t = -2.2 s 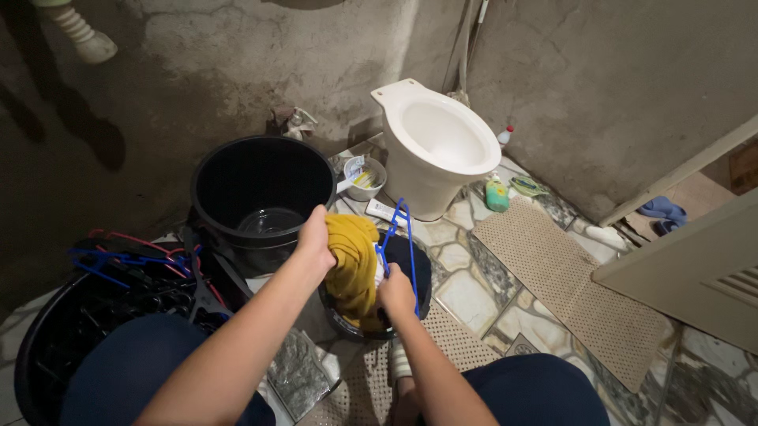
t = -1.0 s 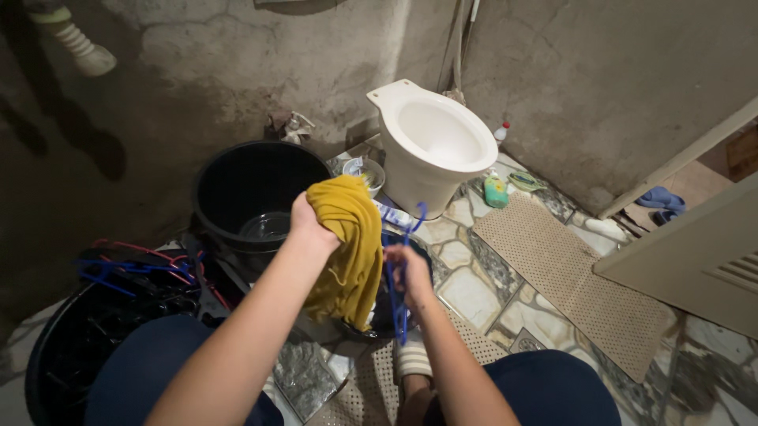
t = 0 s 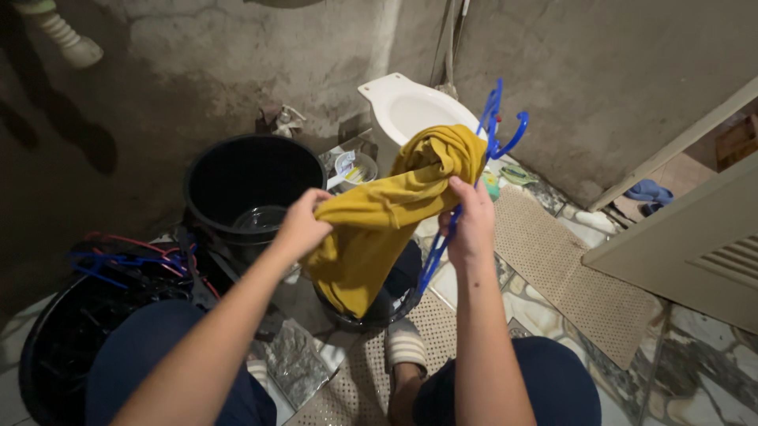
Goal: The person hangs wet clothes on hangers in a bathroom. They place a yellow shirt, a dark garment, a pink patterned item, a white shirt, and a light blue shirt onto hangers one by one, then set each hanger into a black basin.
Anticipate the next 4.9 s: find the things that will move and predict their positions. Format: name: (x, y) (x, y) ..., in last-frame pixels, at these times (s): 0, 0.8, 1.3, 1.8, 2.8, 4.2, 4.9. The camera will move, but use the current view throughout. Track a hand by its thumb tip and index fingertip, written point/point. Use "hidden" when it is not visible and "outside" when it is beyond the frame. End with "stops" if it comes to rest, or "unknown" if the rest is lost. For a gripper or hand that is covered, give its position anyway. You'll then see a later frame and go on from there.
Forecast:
yellow shirt: (385, 213) (369, 240) (342, 253) (343, 242) (386, 245) (332, 264) (336, 249)
blue plastic hanger: (474, 178) (429, 190) (395, 180) (393, 195) (429, 168) (403, 199) (377, 200)
left hand: (332, 223)/(331, 197) (351, 237)/(351, 223) (329, 193)/(335, 191) (335, 183)/(344, 184) (372, 230)/(355, 233) (286, 197)/(291, 171) (351, 196)/(349, 169)
right hand: (456, 180)/(455, 178) (408, 198)/(404, 185) (392, 189)/(387, 188) (386, 201)/(381, 204) (437, 171)/(427, 183) (433, 192)/(421, 192) (389, 210)/(379, 208)

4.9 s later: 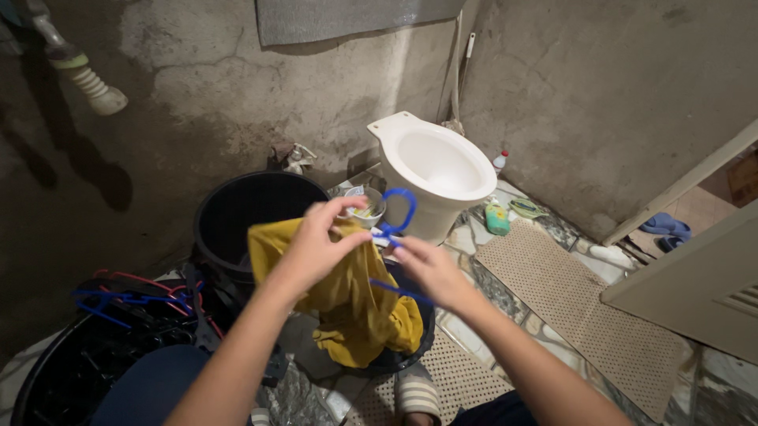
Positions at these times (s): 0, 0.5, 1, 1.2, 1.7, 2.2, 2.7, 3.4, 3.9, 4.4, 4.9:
yellow shirt: (346, 293) (334, 275) (333, 267) (335, 263) (354, 283) (338, 267) (386, 228) (343, 176) (288, 138) (280, 231) (306, 224)
blue plastic hanger: (388, 243) (390, 206) (367, 196) (360, 199) (380, 214) (361, 194) (428, 111) (436, 105) (364, 101) (301, 183) (349, 204)
left hand: (362, 239)/(360, 212) (319, 217)/(317, 211) (287, 208)/(293, 204) (274, 212)/(277, 205) (319, 233)/(320, 228) (280, 207)/(279, 198) (363, 302)/(322, 260) (307, 192)/(315, 183) (244, 113)/(244, 105) (270, 237)/(264, 237) (297, 246)/(293, 240)
right hand: (400, 252)/(390, 249) (370, 287)/(379, 263) (413, 295)/(408, 284) (438, 271)/(433, 258) (412, 258)/(413, 242) (415, 230)/(419, 217) (479, 175)/(478, 169) (455, 181)/(454, 179) (366, 178)/(366, 173) (306, 232)/(304, 235) (336, 237)/(330, 235)

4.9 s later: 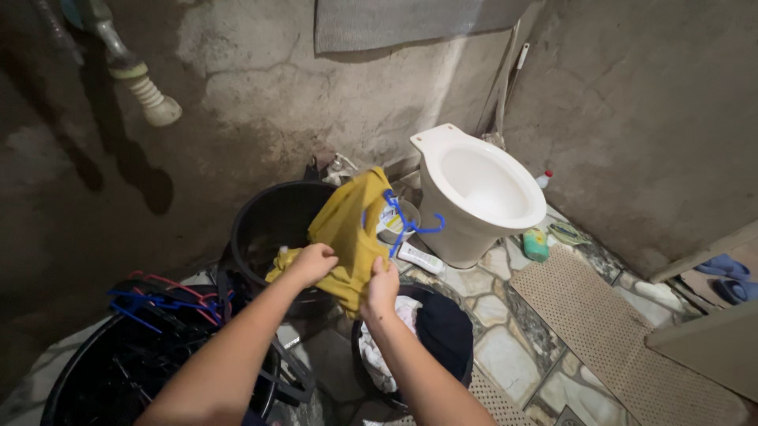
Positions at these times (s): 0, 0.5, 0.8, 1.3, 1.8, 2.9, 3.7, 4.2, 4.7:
yellow shirt: (347, 237) (346, 252) stops
blue plastic hanger: (400, 225) (395, 258) (389, 263) (389, 263) (389, 263) (389, 263) (389, 263) (389, 263) hidden
dark navy garment: (445, 334) (445, 334) (445, 334) (445, 334) (445, 334) (442, 279) (427, 304) (425, 317) (402, 251)
wide black hanger: (278, 355) (278, 355) (256, 351) (230, 345) (243, 330) (479, 221) (475, 275) (471, 272) (440, 309)
left hand: (336, 258)/(331, 251) (351, 279)/(353, 271) (290, 314)/(290, 312) (239, 327)/(238, 328) (235, 234)/(237, 270) (438, 319)/(414, 260) (422, 304)/(420, 285) (407, 311)/(396, 305) (366, 206)/(369, 188)
right hand: (380, 256)/(373, 253) (373, 295)/(367, 288) (336, 298)/(342, 285) (269, 369)/(272, 346) (293, 311)/(293, 310) (458, 259)/(460, 255) (471, 277)/(468, 290) (481, 270)/(474, 287) (437, 327)/(438, 332)

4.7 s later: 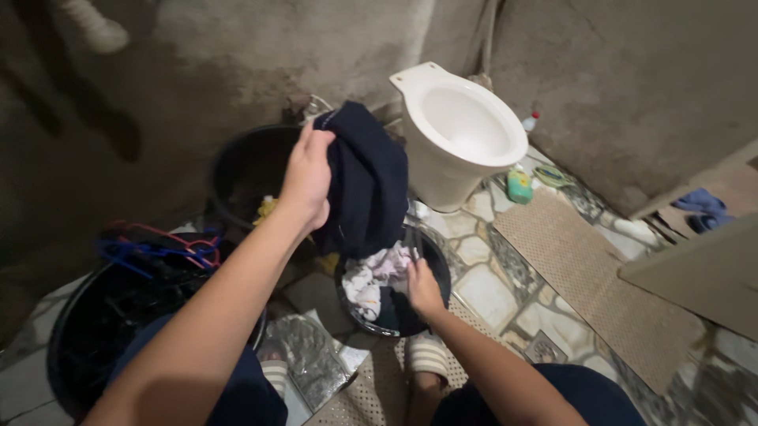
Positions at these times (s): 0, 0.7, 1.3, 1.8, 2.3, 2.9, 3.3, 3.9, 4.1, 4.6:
dark navy garment: (362, 180) (246, 210) (184, 214) (130, 232) (103, 189) (108, 188) (118, 194) (117, 184) (113, 182) (131, 201)
wide black hanger: (413, 246) (359, 220) (393, 272) stops
thin black hanger: hidden hidden hidden hidden hidden (205, 290) (215, 297) (214, 265) (221, 249) (230, 264)
left hand: (325, 136)/(330, 119) (170, 154)/(214, 147) (192, 218)/(146, 174) (130, 220)/(86, 181) (108, 174)/(43, 143) (112, 173)/(51, 142) (121, 177)/(64, 147) (120, 176)/(62, 146) (117, 177)/(61, 147) (134, 192)/(92, 161)
right hand: (411, 264)/(414, 270) (332, 247)/(336, 226) (235, 200)/(219, 200) (204, 343)/(217, 332) (204, 309)/(218, 298) (219, 276)/(214, 273) (234, 284)/(241, 287) (232, 246)/(231, 240) (251, 235)/(258, 233) (258, 251)/(257, 249)

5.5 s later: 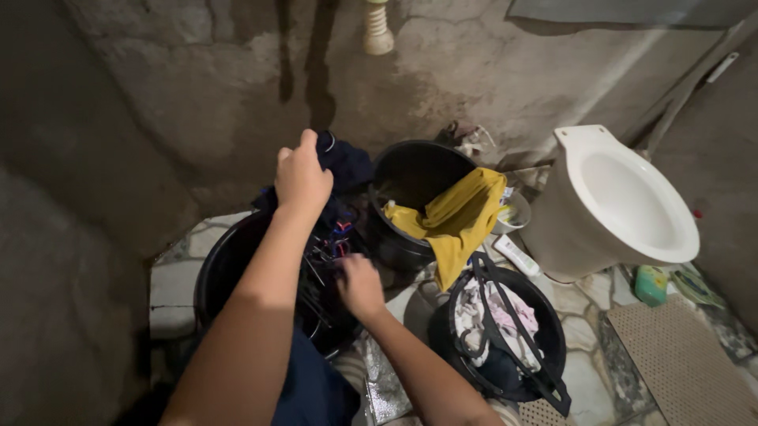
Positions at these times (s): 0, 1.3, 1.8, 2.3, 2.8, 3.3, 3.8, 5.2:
dark navy garment: (332, 178) (346, 265) (309, 254) (299, 246) (275, 249) (272, 255) (276, 232) (485, 281)
thin black hanger: hidden (386, 229) (354, 223) (337, 215) (315, 217) (310, 214) (296, 190) (577, 232)
left hand: (324, 173)/(313, 139) (376, 232)/(367, 199) (332, 198)/(317, 192) (312, 185)/(295, 180) (283, 187)/(264, 177) (287, 195)/(274, 183) (267, 148)/(252, 151) (544, 182)/(520, 190)
right hand: (340, 279)/(339, 264) (406, 254)/(419, 249) (396, 255)/(409, 255) (370, 245)/(378, 249) (376, 269)/(379, 263) (390, 255)/(391, 242) (358, 273)/(363, 268) (607, 252)/(581, 261)

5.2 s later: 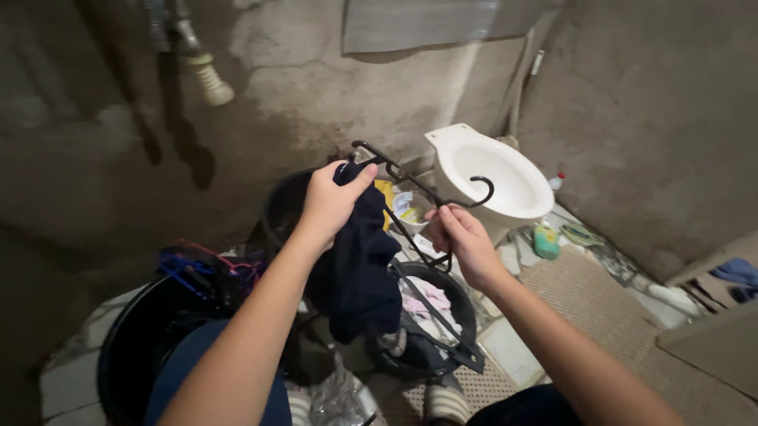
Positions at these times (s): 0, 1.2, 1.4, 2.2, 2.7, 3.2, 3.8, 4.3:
dark navy garment: (358, 260) (454, 257) (431, 263) (415, 275) (396, 272) (417, 284) (405, 267) (400, 249)
thin black hanger: (420, 201) (513, 196) (510, 203) (487, 178) (472, 210) (452, 222) (457, 173) (410, 207)
left hand: (373, 168)/(364, 180) (424, 252)/(423, 235) (388, 194)/(392, 200) (385, 250)/(383, 225) (370, 197)/(375, 208) (425, 242)/(435, 224) (409, 193)/(405, 180) (363, 211)/(371, 193)
right hand: (443, 209)/(431, 222) (504, 224)/(484, 215) (494, 231)/(485, 222) (465, 227)/(482, 217) (495, 206)/(493, 215) (454, 234)/(456, 227) (413, 271)/(425, 240) (466, 243)/(477, 233)

